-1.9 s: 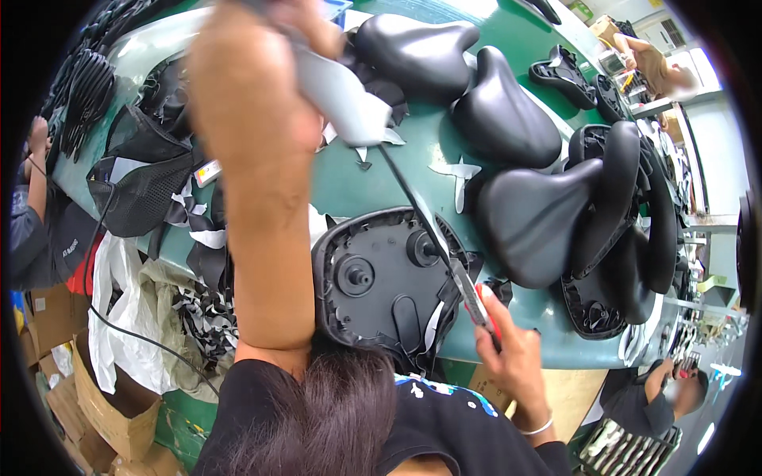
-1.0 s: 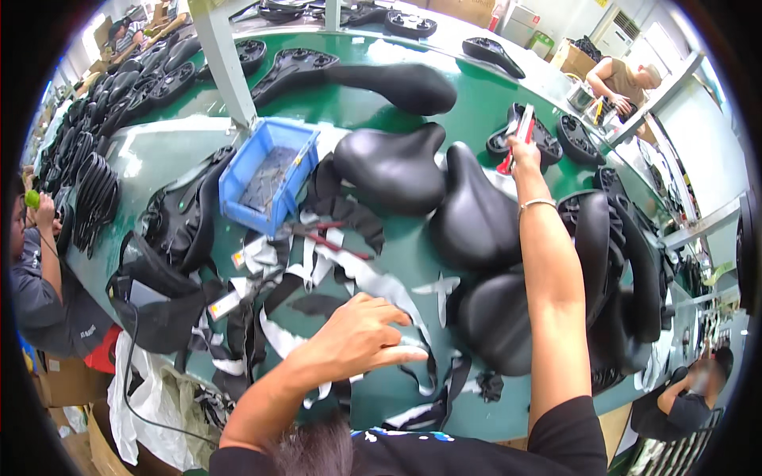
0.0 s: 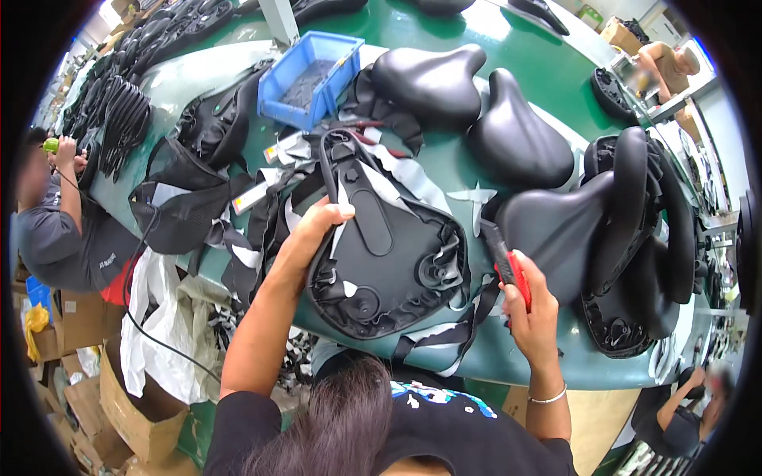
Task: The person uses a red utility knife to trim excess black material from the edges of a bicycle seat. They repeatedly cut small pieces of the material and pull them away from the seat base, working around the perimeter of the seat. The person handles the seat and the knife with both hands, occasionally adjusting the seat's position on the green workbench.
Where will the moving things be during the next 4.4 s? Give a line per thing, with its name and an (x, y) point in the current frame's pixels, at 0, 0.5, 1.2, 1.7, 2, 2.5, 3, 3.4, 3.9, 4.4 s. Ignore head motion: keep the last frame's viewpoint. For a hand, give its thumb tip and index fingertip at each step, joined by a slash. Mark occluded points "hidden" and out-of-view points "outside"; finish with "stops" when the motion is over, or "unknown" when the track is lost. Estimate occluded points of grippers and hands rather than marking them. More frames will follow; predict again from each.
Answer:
red utility knife: (508, 264) (472, 286) (463, 271) (478, 259) (469, 265) (494, 272) (476, 255) (480, 349) (498, 224) (458, 305)
black bicycle seat: (381, 244) (385, 254) (382, 280) (388, 264) (383, 241) (416, 287) (402, 294) (414, 296) (375, 259) (375, 259)
black and grey trim strip: hidden hidden (431, 256) (418, 181) (395, 158) (203, 206) (424, 211) (298, 143) hidden hidden
left hand: (347, 204)/(361, 189) (368, 208)/(371, 209) (436, 269)/(406, 273) (423, 210)/(417, 195) (370, 127)/(387, 148) (113, 164)/(132, 202) (449, 168)/(434, 207) (162, 88)/(199, 113) (453, 277)/(417, 279) (430, 284)/(417, 292)
right hand: (510, 283)/(519, 251) (482, 320)/(476, 282) (487, 308)/(475, 269) (489, 290)/(486, 247) (487, 293)/(477, 250) (520, 300)/(501, 259) (506, 282)/(485, 241) (481, 372)/(493, 333) (483, 244)/(513, 203) (474, 329)/(468, 290)

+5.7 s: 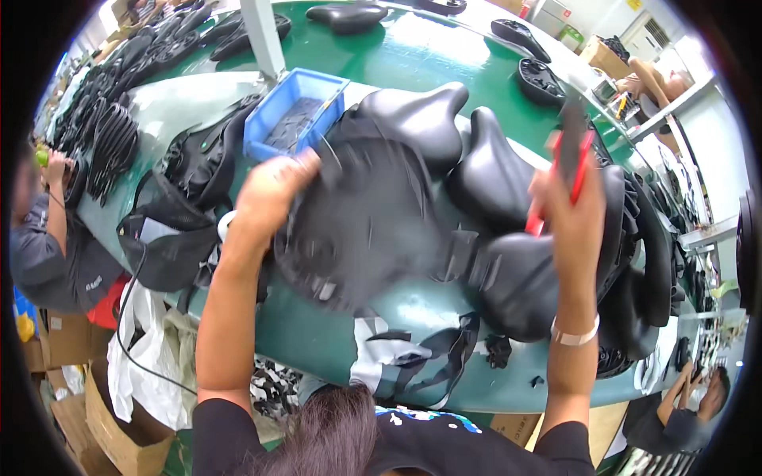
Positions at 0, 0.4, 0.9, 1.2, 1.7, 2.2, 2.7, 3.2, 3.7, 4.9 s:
red utility knife: (567, 167) (542, 98) (524, 86) (488, 268) (468, 301) (476, 357) (452, 306) (450, 348) (450, 327) (472, 344)
black bicycle seat: (363, 224) (394, 5) (302, 7) stops
black bicycle seat with green sticker: (542, 81) (539, 80) (501, 44) (385, 220) (383, 304) (369, 325) (358, 334) (371, 337) (373, 292) (392, 334)
black and grey trim strip: hidden hidden hidden hidden hidden hidden (425, 312) (368, 277) (385, 200) (351, 209)
left hand: (324, 170)/(333, 185) (436, 221)/(430, 221) (428, 196)/(428, 202) (342, 171)/(377, 179) (394, 235)/(393, 222) (337, 269)/(333, 249) (410, 308)/(407, 284) (351, 244)/(370, 260) (369, 181)/(371, 198) (279, 133)/(321, 153)
right hand: (499, 217)/(509, 199) (530, 95)/(538, 92) (520, 73)/(524, 77) (468, 275)/(470, 261) (490, 324)/(467, 296) (462, 371)/(481, 336) (440, 334)/(463, 278) (463, 369)/(460, 333) (463, 344)/(462, 305) (479, 365)/(480, 323)

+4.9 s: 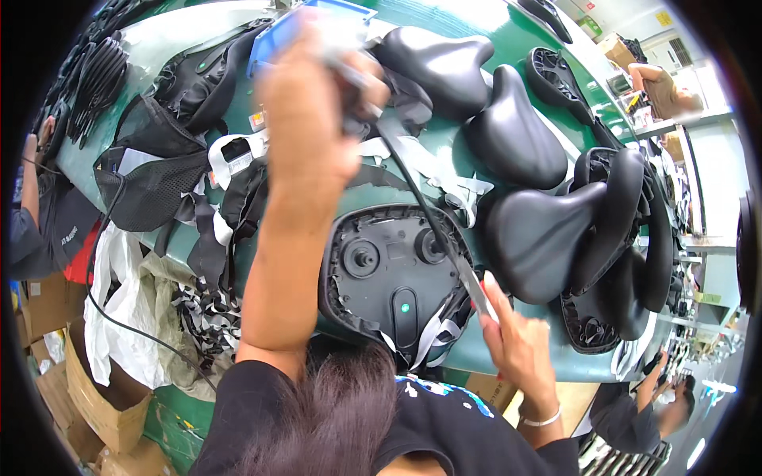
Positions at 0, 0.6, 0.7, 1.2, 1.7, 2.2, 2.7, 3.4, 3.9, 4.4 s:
red utility knife: (479, 295) (586, 158) (601, 106) (559, 85) (508, 236) (468, 271) (461, 224) (469, 273) (467, 228) (475, 220)
black bicycle seat with green sticker: (396, 280) (381, 141) (383, 21) outside stops
black bicycle seat with green sticker: (557, 81) (557, 81) (557, 81) (545, 61) (404, 230) (392, 231) (372, 260) (373, 271) (387, 235) (408, 283)
black and grey trim strip: hidden hidden hidden hidden hidden hidden hidden (457, 237) (441, 170) (352, 228)
left hand: (309, 30)/(353, 60) (350, 79)/(359, 104) (365, 39)/(377, 59) (444, 150)/(432, 156) (402, 158)/(401, 155) (403, 168)/(394, 160) (341, 211)/(318, 187) (449, 230)/(439, 239) (425, 163)/(418, 159) (314, 182)/(355, 238)
right hand: (484, 318)/(490, 274) (553, 160)/(578, 138) (579, 106)/(593, 97) (548, 74)/(551, 77) (484, 259)/(502, 224) (475, 308)/(478, 269) (452, 244)/(475, 203) (473, 299)/(479, 259) (476, 267)/(481, 227) (507, 238)/(480, 212)

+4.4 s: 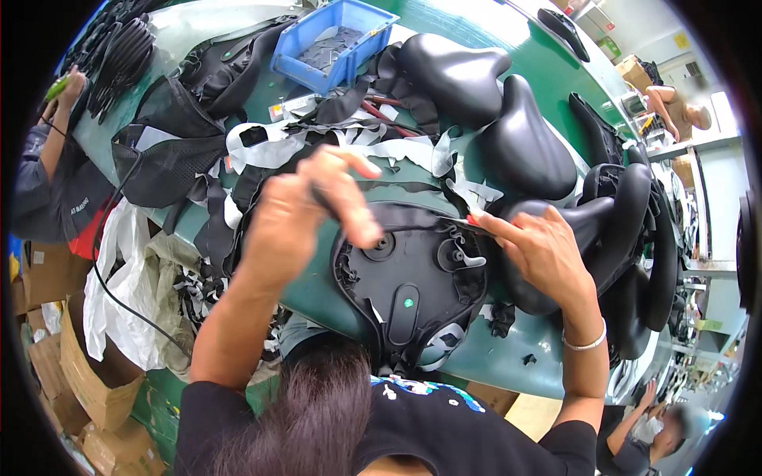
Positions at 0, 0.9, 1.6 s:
red utility knife: (479, 225) (475, 333) (585, 119)
black bicycle seat with green sticker: (408, 280) (403, 291) (435, 2)
black and grey trim strip: (357, 217) (160, 108) hidden
left hand: (324, 168)/(359, 228) (239, 68)/(245, 82) (458, 237)/(447, 223)
right hand: (510, 245)/(484, 217) (470, 359)/(485, 323) (572, 102)/(584, 105)

